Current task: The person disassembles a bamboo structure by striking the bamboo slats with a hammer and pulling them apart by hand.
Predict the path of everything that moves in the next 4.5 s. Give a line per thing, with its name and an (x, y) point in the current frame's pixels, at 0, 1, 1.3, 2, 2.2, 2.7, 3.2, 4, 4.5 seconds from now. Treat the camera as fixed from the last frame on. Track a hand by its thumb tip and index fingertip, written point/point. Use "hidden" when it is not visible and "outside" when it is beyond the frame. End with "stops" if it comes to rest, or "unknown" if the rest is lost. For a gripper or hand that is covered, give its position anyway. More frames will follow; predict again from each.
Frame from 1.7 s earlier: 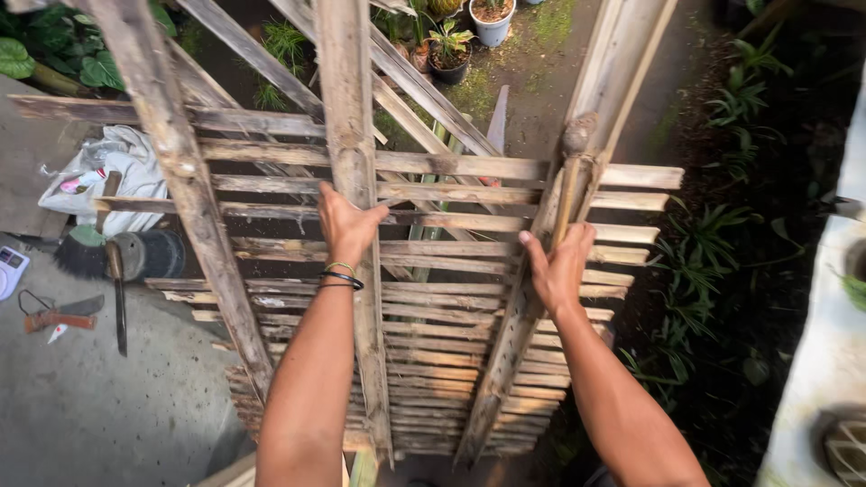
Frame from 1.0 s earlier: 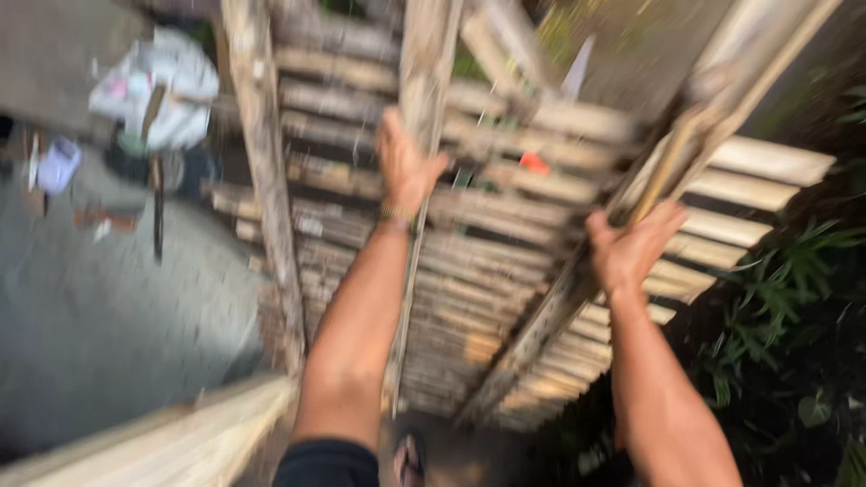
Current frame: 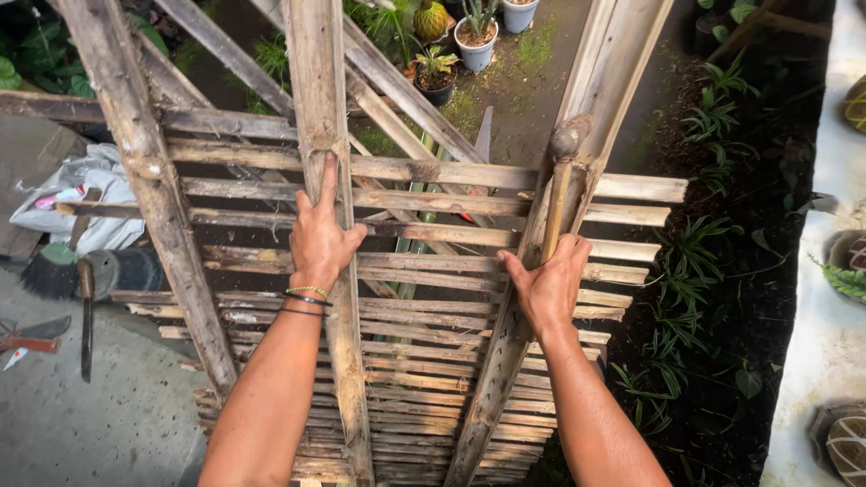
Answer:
slatted bamboo fence panel: (338, 284) (361, 274) (357, 265) (377, 252) (383, 261) (399, 260) (390, 267) (412, 250) (411, 229)
wooden-handled hammer: (556, 207) (572, 177) (548, 186) (507, 277) (439, 339) (417, 304) (433, 275) (449, 278) (443, 271)
left hand: (359, 232)/(327, 153) (385, 211)/(360, 131) (378, 203)/(352, 132) (388, 196)/(350, 133) (396, 189)/(371, 152) (400, 184)/(377, 149) (389, 399)/(341, 389) (410, 424)/(383, 404) (415, 422)/(384, 402)
right hand: (506, 254)/(554, 241) (525, 236)/(565, 218) (509, 221)/(545, 208) (490, 303)/(487, 309) (437, 357)/(433, 357) (414, 300)/(412, 306) (442, 294)/(436, 288) (445, 281)/(439, 275) (443, 280)/(439, 275)

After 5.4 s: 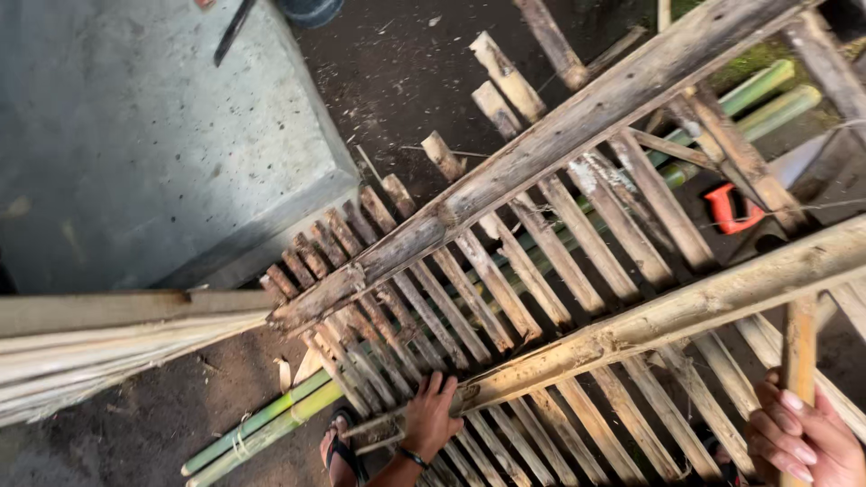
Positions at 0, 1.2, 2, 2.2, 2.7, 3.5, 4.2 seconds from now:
slatted bamboo fence panel: (663, 319) (733, 280) (684, 320) (694, 310) (673, 316) (663, 314) (657, 317)
wooden-handled hammer: (798, 358) (802, 378) (742, 383) (738, 372) (719, 368) (698, 355) (775, 460)
right hand: (793, 397)/(777, 380) (790, 380)/(785, 367) (734, 386)/(734, 378) (730, 377)/(731, 375) (712, 366)/(714, 376) (688, 349)/(688, 347) (782, 482)/(772, 480)

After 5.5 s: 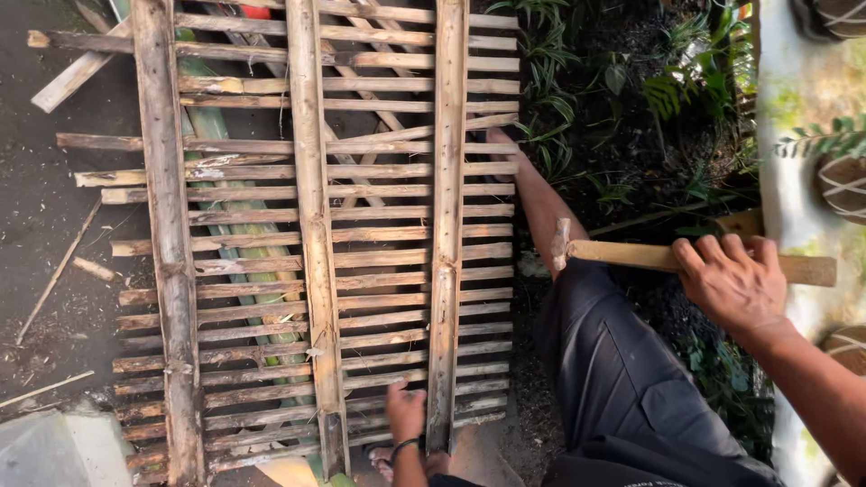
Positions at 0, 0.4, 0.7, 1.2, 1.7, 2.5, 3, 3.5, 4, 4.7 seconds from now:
slatted bamboo fence panel: (311, 189) (314, 223) (312, 206) (310, 190) (307, 220) (304, 235) (311, 254) (315, 258) (315, 243) (313, 212)
wooden-handled hammer: (670, 257) (653, 256) (690, 231) (702, 229) (699, 220) (699, 219) (687, 222) (630, 216) (595, 219) (469, 165)
left hand: (424, 385)/(403, 375) (460, 358)/(424, 337) (456, 350)/(427, 338) (460, 354)/(424, 337) (456, 363)/(420, 344) (455, 373)/(418, 351) (453, 366)/(415, 345) (430, 341)/(406, 332) (333, 314)/(301, 292) (338, 309)/(308, 286)
right hand: (687, 272)/(683, 248) (689, 249)/(676, 236) (738, 241)/(738, 229) (747, 242)/(749, 215) (744, 234)/(753, 211) (742, 227)/(750, 210) (502, 372)/(512, 356) (467, 379)/(470, 366) (473, 341)/(474, 328) (473, 195)/(474, 180)

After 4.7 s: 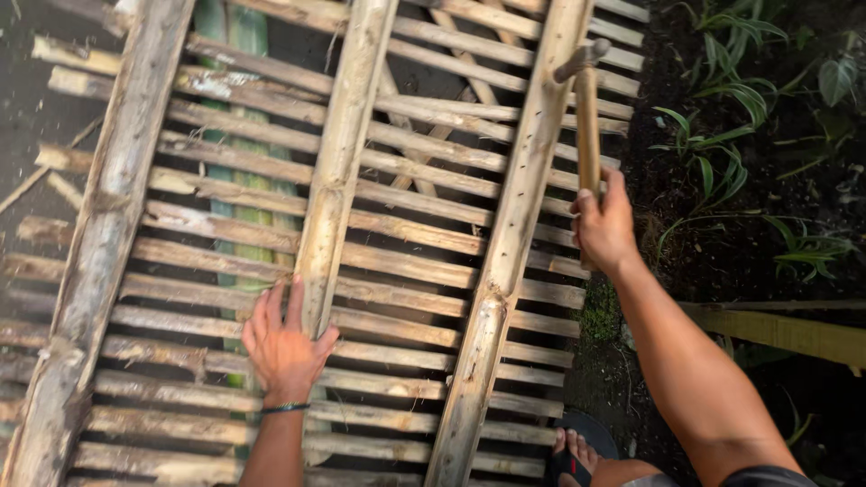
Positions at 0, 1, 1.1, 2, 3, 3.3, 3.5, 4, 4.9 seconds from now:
slatted bamboo fence panel: (334, 169) (343, 197) (342, 193) (346, 190) (347, 215) stops
wooden-handled hammer: (589, 142) (703, 57) (733, 57) (624, 116) (640, 176) (672, 123) (714, 104) (712, 120) (610, 185)
left hand: (334, 323)/(297, 276) (520, 357)/(472, 306) (519, 358)/(472, 307) (520, 355)/(476, 308) (517, 361)/(474, 313) (515, 371)/(472, 322) stops
right hand: (584, 191)/(590, 170) (675, 119)/(716, 69) (696, 96)/(748, 51) (633, 175)/(635, 131) (630, 235)/(659, 194) (646, 205)/(685, 161) (659, 186)/(713, 154) (669, 189)/(724, 166) (607, 254)/(626, 211)

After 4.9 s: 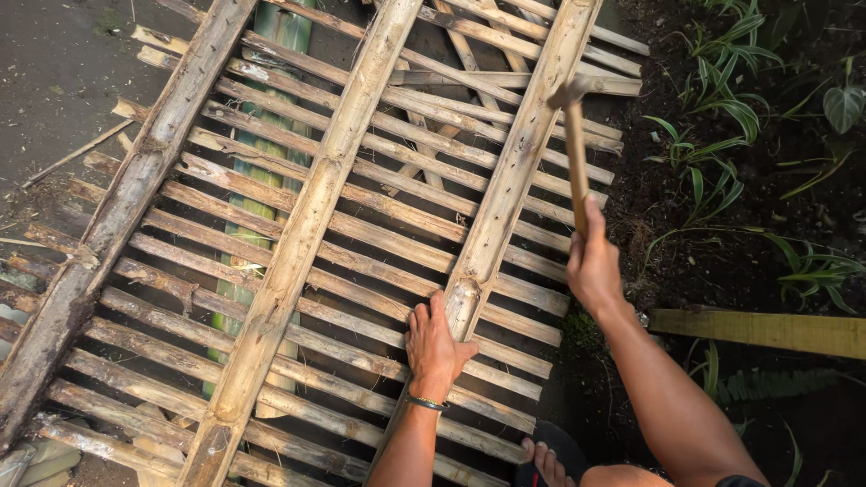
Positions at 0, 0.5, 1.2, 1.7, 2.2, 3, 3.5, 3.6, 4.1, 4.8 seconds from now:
wooden-handled hammer: (578, 169) (549, 176) (608, 153) (616, 145) (590, 180) (562, 178) (554, 197) (576, 181) (557, 188) (582, 150)
right hand: (576, 240)/(593, 194) (563, 236)/(562, 194) (578, 220)/(609, 189) (579, 219)/(617, 189) (579, 254)/(606, 214) (569, 256)/(579, 213) (566, 263)/(572, 215) (576, 256)/(594, 209) (566, 251)/(575, 205) (576, 222)/(595, 181)

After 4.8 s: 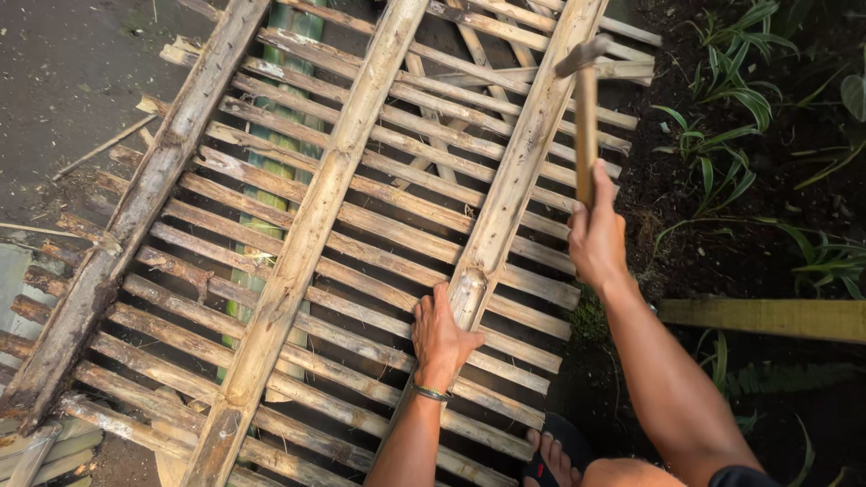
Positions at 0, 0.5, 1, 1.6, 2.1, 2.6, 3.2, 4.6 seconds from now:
wooden-handled hammer: (586, 135) (572, 164) (666, 96) (680, 130) (628, 141) (643, 129) (596, 218) (670, 172)
right hand: (581, 207)/(599, 166) (574, 219)/(588, 179) (624, 161)/(664, 131) (635, 190)/(680, 156) (604, 206)/(627, 168) (615, 185)/(651, 141) (590, 279)/(611, 236) (620, 259)/(668, 233)

